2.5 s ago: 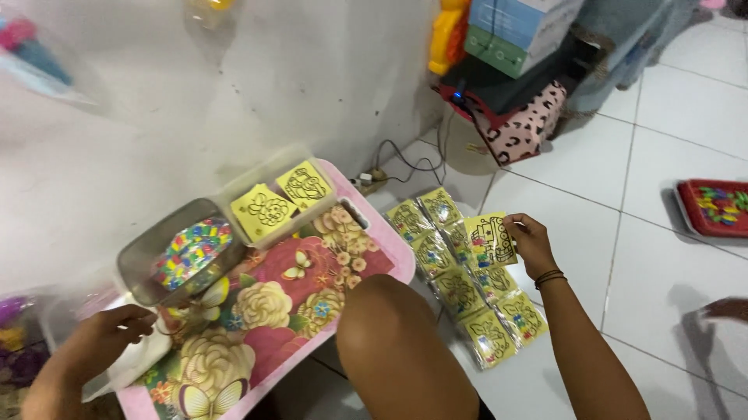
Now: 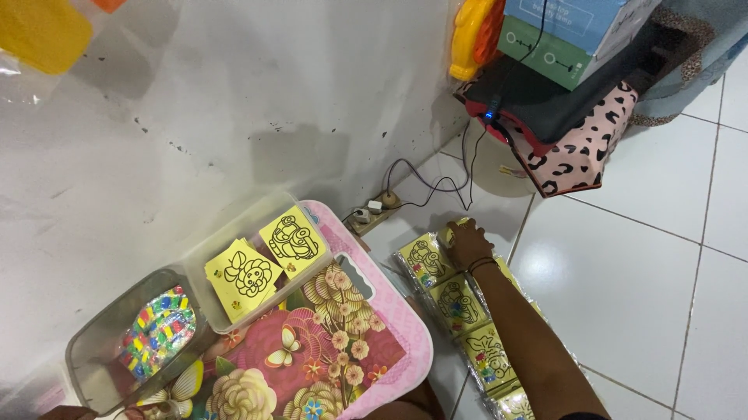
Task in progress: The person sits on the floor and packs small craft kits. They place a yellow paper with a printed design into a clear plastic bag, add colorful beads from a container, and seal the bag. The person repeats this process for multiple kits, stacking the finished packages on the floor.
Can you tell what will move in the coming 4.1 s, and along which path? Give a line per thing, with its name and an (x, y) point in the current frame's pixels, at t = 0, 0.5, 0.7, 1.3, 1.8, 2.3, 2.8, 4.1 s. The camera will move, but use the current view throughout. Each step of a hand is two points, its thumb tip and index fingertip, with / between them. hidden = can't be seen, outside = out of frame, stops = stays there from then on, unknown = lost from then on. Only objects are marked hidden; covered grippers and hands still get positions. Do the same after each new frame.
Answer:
bagged kit with yellow boat card: (459, 234) (464, 237) (452, 257) stops
right hand: (449, 249)/(448, 225) (448, 246)/(452, 220) (425, 252)/(424, 233) (412, 270)/(407, 256) (379, 262)/(384, 244) (260, 323)/(264, 278) outside outside/(210, 402)

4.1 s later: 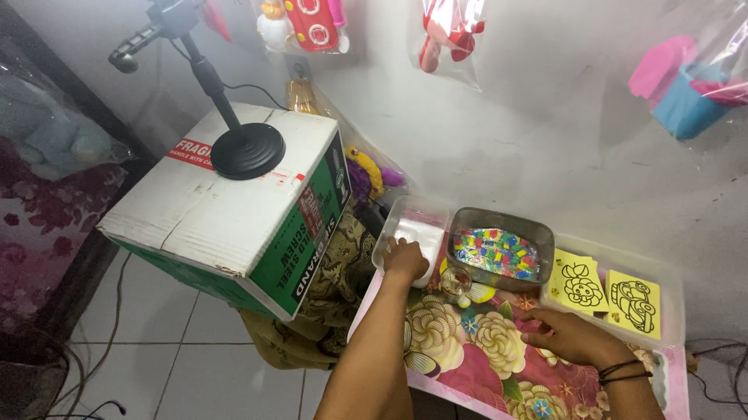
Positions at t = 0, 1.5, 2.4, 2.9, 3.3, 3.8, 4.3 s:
clear plastic bag: (416, 241) (542, 279) (559, 275) (554, 278) (537, 282) (549, 293) (547, 286)
left hand: (416, 260)/(415, 253) (535, 282)/(520, 251) (525, 264)/(520, 271) (535, 276)/(532, 286) (500, 251)/(525, 285) (524, 281)/(524, 286) (519, 268)/(523, 285)
right hand: (524, 334)/(517, 321) (579, 282)/(576, 278) (606, 268)/(596, 278) (603, 274)/(563, 277) (609, 278)/(559, 297) (605, 288)/(563, 290) (601, 284)/(561, 280)

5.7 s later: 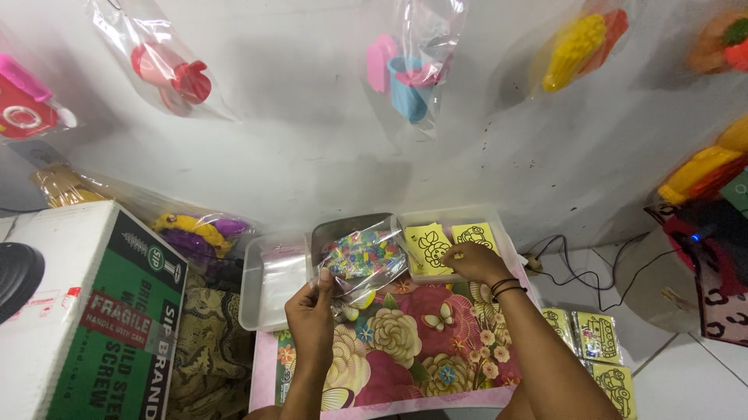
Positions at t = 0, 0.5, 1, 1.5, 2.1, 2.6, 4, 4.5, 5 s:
clear plastic bag: (365, 261) (364, 263) (363, 262) (361, 261) (357, 259) (363, 261) (387, 275) stops
yellow card with flower design: (428, 249) (428, 249) (428, 250) (434, 227) (439, 243) (432, 252) (410, 271) (395, 279) (389, 281)
left hand: (326, 273)/(346, 285) (325, 272)/(345, 283) (324, 273)/(344, 282) (324, 272)/(341, 279) (330, 274)/(344, 289) (333, 276)/(344, 287) (367, 290)/(366, 278) (375, 298)/(365, 279) (368, 297)/(356, 274)
right hand: (443, 259)/(442, 264) (439, 262)/(442, 269) (438, 266)/(463, 268) (463, 227)/(459, 215) (468, 229)/(464, 216) (461, 231)/(454, 223) (434, 246)/(434, 227) (421, 256)/(425, 227) (420, 269)/(430, 272)

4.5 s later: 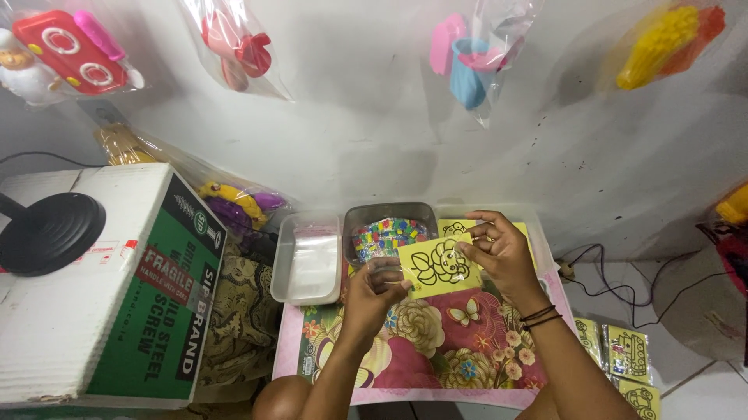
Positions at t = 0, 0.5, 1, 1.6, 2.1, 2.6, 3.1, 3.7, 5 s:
clear plastic bag: (425, 266) (423, 265) (425, 268) (426, 270) (430, 270) (430, 270) (430, 271) (427, 271) (345, 233)
yellow card with flower design: (439, 265) (433, 265) (426, 269) (419, 272) (421, 272) (419, 272) (417, 274) (413, 273) (332, 243)
left hand: (409, 283)/(400, 264) (403, 281)/(392, 258) (404, 283)/(390, 260) (410, 282)/(401, 260) (412, 283)/(397, 257) (408, 278)/(410, 265) (409, 281)/(409, 266) (407, 278)/(407, 266) (329, 252)/(322, 245)
right hand: (459, 247)/(466, 218) (456, 260)/(467, 264) (452, 266)/(449, 251) (444, 276)/(456, 271) (442, 278)/(466, 273) (442, 278)/(464, 276) (441, 281)/(459, 277) (438, 274)/(454, 276) (410, 278)/(402, 244)

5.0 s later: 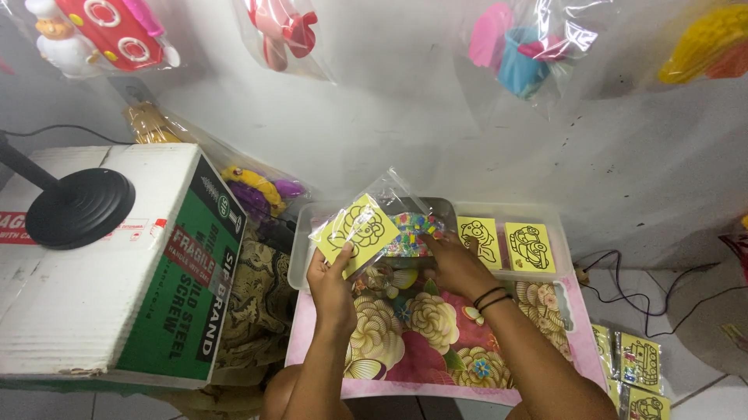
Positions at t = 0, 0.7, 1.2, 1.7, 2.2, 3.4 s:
clear plastic bag: (368, 225) (391, 235) (409, 244) (421, 252) (434, 262) (432, 276)
yellow card with flower design: (354, 234) (374, 238) (396, 248) (409, 254) (425, 264) (427, 277)
small packet of colorful beads: hidden (478, 234) (479, 236) (465, 244) (453, 251) (441, 266)
left hand: (351, 243)/(344, 236) (369, 245)/(363, 239) (387, 250)/(382, 243) (401, 257)/(396, 245) (425, 269)/(419, 258) (427, 273)/(424, 264)
right hand: (428, 274)/(421, 239) (468, 241)/(473, 210) (489, 236)/(489, 215) (480, 245)/(477, 221) (467, 249)/(467, 227) (452, 263)/(454, 259)

